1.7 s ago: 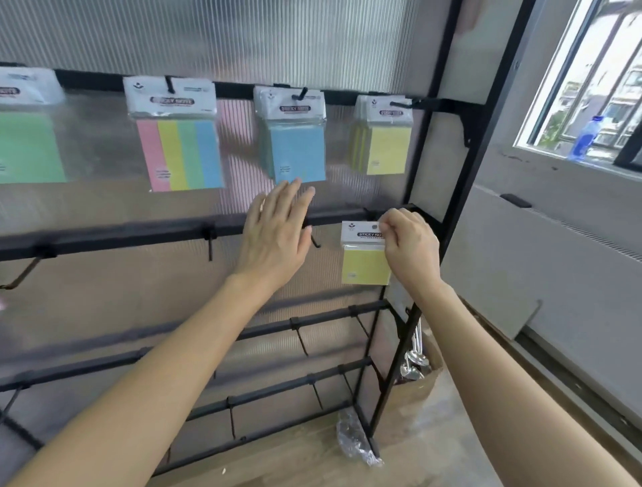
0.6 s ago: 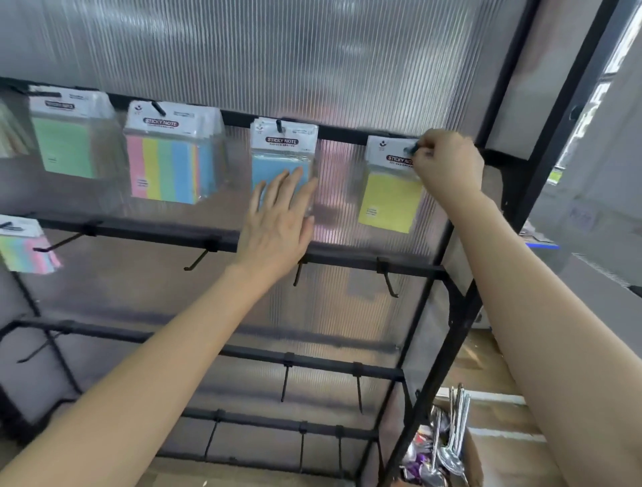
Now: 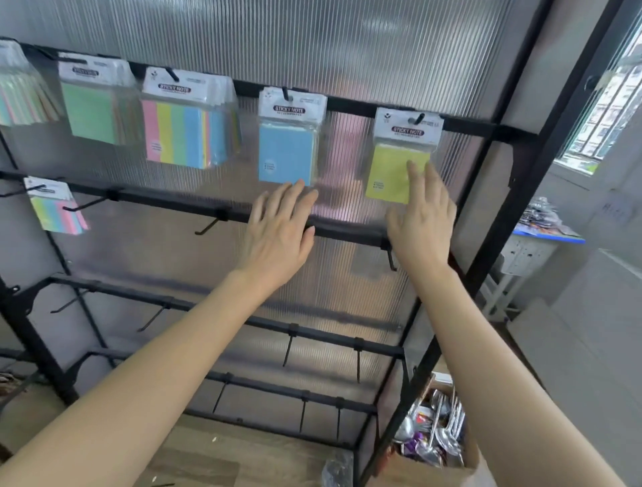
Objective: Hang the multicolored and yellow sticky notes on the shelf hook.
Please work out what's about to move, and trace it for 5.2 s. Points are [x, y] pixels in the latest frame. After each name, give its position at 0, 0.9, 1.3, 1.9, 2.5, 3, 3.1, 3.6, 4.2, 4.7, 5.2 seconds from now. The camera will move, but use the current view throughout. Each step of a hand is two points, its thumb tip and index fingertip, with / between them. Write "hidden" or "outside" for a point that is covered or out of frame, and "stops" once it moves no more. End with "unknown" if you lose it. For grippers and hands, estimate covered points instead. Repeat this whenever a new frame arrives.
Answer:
left hand: [306, 225]/[307, 194] outside outside outside outside outside outside outside outside outside outside
right hand: [396, 206]/[413, 163] outside outside outside outside outside outside outside outside outside outside

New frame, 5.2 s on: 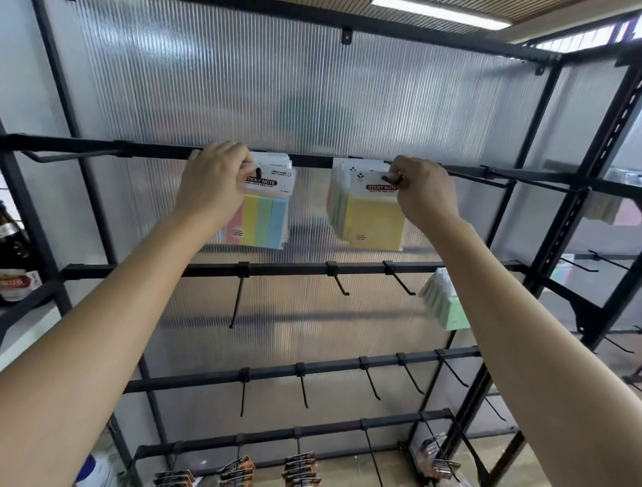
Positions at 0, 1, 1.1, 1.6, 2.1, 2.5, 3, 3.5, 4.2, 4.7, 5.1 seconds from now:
multicolored striped sticky note pack: [259, 208] [346, 289] [373, 310] [564, 383] outside outside outside [612, 304] [591, 287] [567, 278] [562, 273]
yellow sticky note pack: [375, 209] [437, 302] [463, 326] outside outside outside outside [638, 312] [621, 301] [619, 297] [621, 292]
left hand: [244, 160]/[241, 165] [339, 239]/[335, 248] [368, 267]/[365, 276] [570, 343]/[566, 350] outside outside outside [609, 287]/[610, 291] [585, 269]/[583, 272] [562, 260]/[556, 262] [555, 254]/[548, 252]
right hand: [405, 170]/[394, 173] [486, 269]/[469, 271] [514, 301]/[497, 301] outside outside outside outside outside [641, 279]/[634, 285] [638, 276]/[633, 282] outside/[633, 282]

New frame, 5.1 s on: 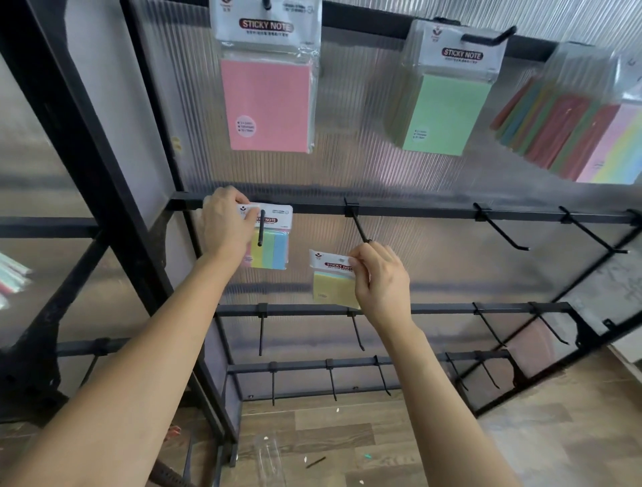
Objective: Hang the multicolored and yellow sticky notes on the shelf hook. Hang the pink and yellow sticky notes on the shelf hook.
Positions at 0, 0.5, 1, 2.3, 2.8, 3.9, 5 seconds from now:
yellow sticky note pack: [335, 279] [346, 290] [475, 326] outside outside outside outside
left hand: [251, 204]/[242, 200] [261, 225]/[257, 210] [390, 258]/[388, 241] [625, 239]/[616, 222] [618, 237]/[602, 222] [615, 223]/[587, 219] [616, 264]/[614, 231]
right hand: [354, 256]/[351, 264] [368, 265]/[366, 276] [508, 302]/[502, 307] outside outside outside outside

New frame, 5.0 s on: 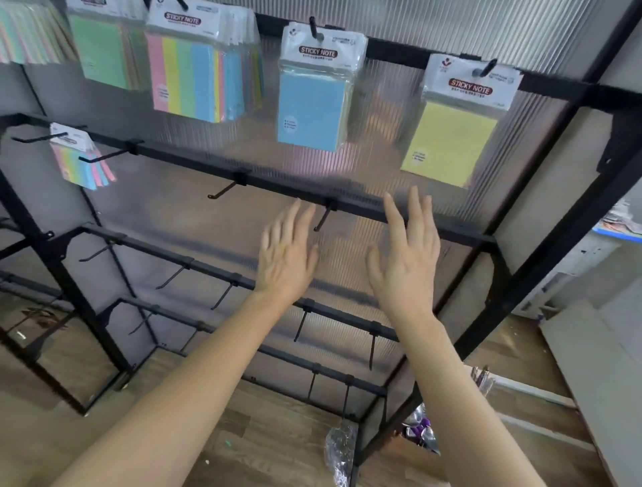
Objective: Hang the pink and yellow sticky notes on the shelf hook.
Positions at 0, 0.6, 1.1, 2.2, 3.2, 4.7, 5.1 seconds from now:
left hand: [310, 246]/[307, 208] [9, 312]/outside outside outside outside outside outside
right hand: [378, 242]/[389, 197] [88, 295]/[87, 242] outside outside outside outside outside

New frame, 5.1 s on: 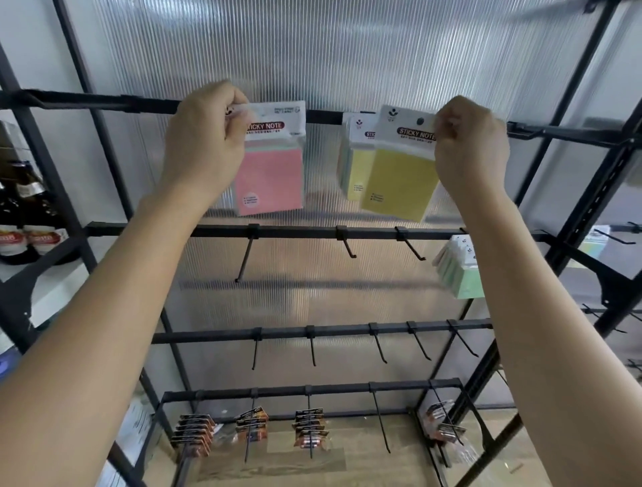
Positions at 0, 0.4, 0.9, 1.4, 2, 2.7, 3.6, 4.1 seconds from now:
pink sticky note pack: [269, 159] [360, 238] [509, 329] outside outside outside outside outside
yellow sticky note pack: [403, 166] [436, 253] [578, 365] outside outside outside outside outside
left hand: [245, 102]/[243, 109] [352, 190]/[346, 196] [507, 292]/[505, 295] outside outside outside outside outside
right hand: [458, 136]/[436, 126] [485, 237]/[468, 230] [630, 356]/[621, 354] outside outside outside outside outside

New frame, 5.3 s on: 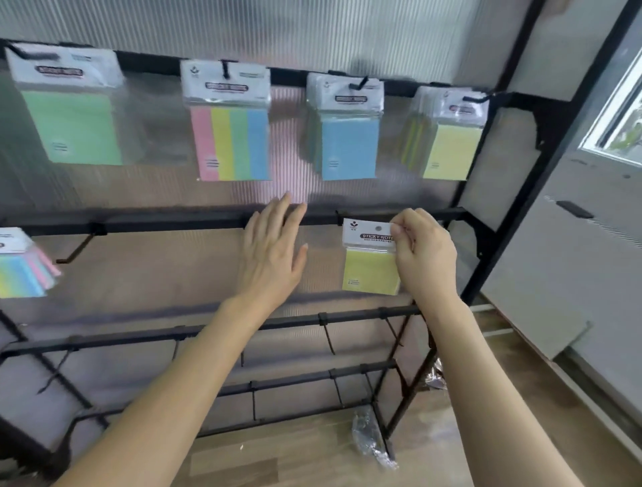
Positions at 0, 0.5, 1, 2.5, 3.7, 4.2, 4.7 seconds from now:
yellow sticky note pack: [370, 257] [427, 225] [463, 164] [451, 136] hidden hidden hidden
left hand: [299, 246]/[297, 206] [349, 233]/[350, 197] [396, 196]/[384, 160] [385, 195]/[369, 161] outside outside outside
right hand: [401, 227]/[394, 233] [462, 192]/[455, 198] [503, 123]/[493, 129] [478, 112]/[487, 82] outside/[21, 481] outside outside

